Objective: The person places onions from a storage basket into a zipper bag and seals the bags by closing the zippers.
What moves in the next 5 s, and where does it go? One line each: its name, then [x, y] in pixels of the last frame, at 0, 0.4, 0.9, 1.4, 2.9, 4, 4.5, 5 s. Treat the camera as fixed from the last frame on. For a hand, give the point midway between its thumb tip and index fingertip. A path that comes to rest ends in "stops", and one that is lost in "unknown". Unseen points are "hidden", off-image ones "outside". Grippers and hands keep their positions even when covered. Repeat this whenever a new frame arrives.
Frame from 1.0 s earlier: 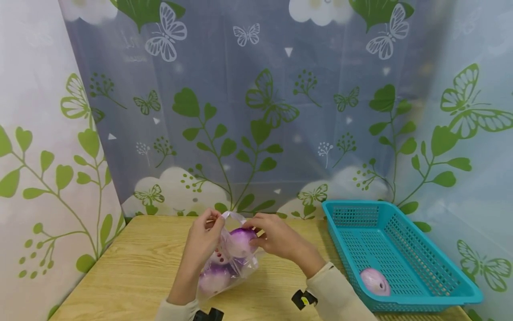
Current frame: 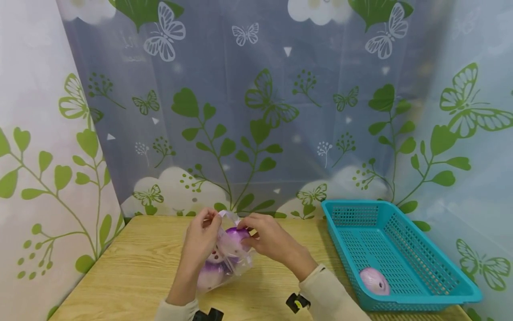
purple and white onion: [235, 242] [232, 249] [247, 267] stops
right hand: [240, 232] [237, 242] [249, 233] [281, 227] [333, 235] [360, 263] [358, 269] [358, 270]

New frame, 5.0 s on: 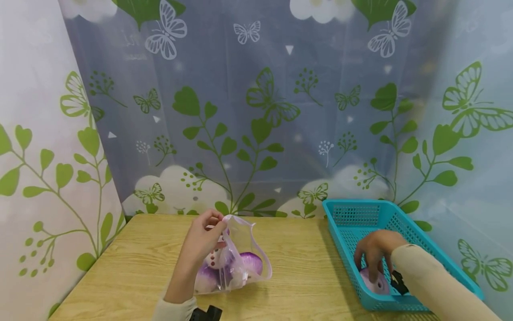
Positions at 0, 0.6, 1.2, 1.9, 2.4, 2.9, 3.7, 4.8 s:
purple and white onion: [374, 282] [378, 283] [380, 283] [380, 281] [392, 285] [384, 270] [371, 247] [320, 226]
right hand: [359, 269] [360, 270] [362, 271] [362, 242] [367, 264] unknown

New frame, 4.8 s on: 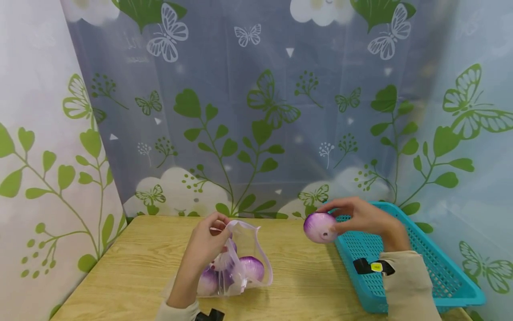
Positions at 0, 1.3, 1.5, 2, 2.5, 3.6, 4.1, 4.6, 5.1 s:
clear plastic zipper bag: [236, 260] [235, 262] [235, 262] [235, 262] [236, 262] [237, 263] [240, 262] [245, 260] [267, 250]
purple and white onion: [321, 227] [255, 244] [254, 241] [250, 240] [249, 242] [244, 244] [246, 246] [254, 246] [273, 232]
right hand: [320, 219] [256, 238] [254, 236] [252, 234] [253, 236] [249, 241] [269, 228] [275, 221] [301, 205]

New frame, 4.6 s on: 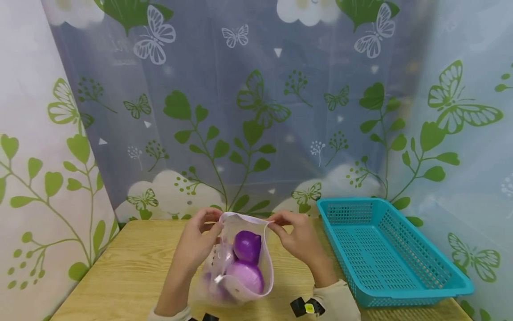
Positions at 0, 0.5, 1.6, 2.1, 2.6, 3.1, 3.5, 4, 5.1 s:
clear plastic zipper bag: [238, 260] [260, 250] [268, 252] [269, 250] [282, 257] [283, 258] [280, 257] [278, 257] [254, 261]
purple and white onion: [247, 246] [266, 232] [281, 234] [280, 236] hidden hidden hidden hidden [264, 245]
left hand: [225, 216] [235, 228] [218, 219] [231, 216] [251, 226] [248, 228] [247, 227] [247, 226] [204, 214]
right hand: [268, 221] [293, 204] [308, 201] [316, 199] [254, 226] [261, 225] [255, 226] [254, 226] [296, 217]

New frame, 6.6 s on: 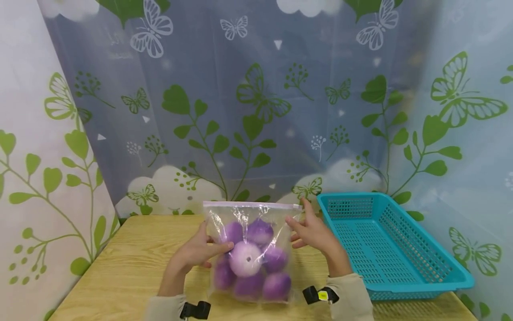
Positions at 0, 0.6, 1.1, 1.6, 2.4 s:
left hand: [221, 226] [228, 228] [237, 231] stops
right hand: [291, 206] [269, 233] [269, 231] [271, 227] [260, 233]

